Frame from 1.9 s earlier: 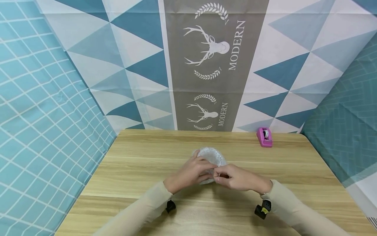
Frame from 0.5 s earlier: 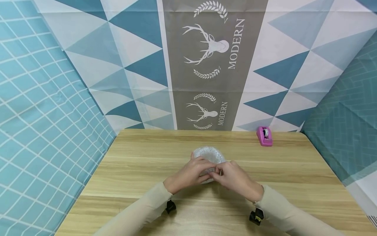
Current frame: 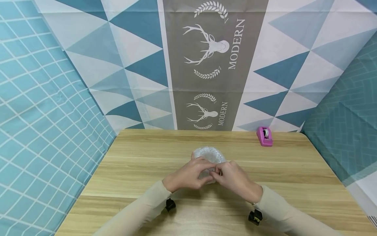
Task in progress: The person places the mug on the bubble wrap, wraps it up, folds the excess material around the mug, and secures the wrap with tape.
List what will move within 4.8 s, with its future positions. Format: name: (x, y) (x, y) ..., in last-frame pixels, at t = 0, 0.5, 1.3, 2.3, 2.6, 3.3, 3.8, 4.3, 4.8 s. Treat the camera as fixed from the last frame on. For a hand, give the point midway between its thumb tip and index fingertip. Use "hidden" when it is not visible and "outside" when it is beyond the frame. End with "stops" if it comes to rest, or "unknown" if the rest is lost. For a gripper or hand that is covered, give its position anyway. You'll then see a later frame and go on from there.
left hand: (213, 176) (212, 174) (212, 175) (211, 173) (211, 171) (215, 173) (214, 175) (213, 174) (205, 171)
right hand: (211, 177) (215, 180) (221, 177) (221, 173) (220, 170) (215, 168) (214, 173) (213, 172) (215, 166)

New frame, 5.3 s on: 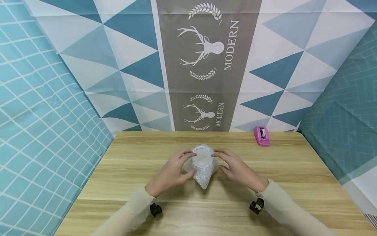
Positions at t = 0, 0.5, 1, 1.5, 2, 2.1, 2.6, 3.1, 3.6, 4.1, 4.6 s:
bubble-wrapped mug: (202, 165) (201, 163) (199, 162) (197, 162) (197, 163) (197, 163) (197, 163) (197, 163) (194, 161) (188, 157) (182, 152)
left hand: (193, 165) (200, 179) (190, 176) (180, 167) (177, 163) (178, 163) (181, 164) (181, 164) (178, 162) (172, 158) (168, 153)
right hand: (213, 162) (208, 164) (203, 167) (201, 170) (205, 164) (207, 163) (206, 165) (203, 165) (199, 164) (193, 160) (187, 155)

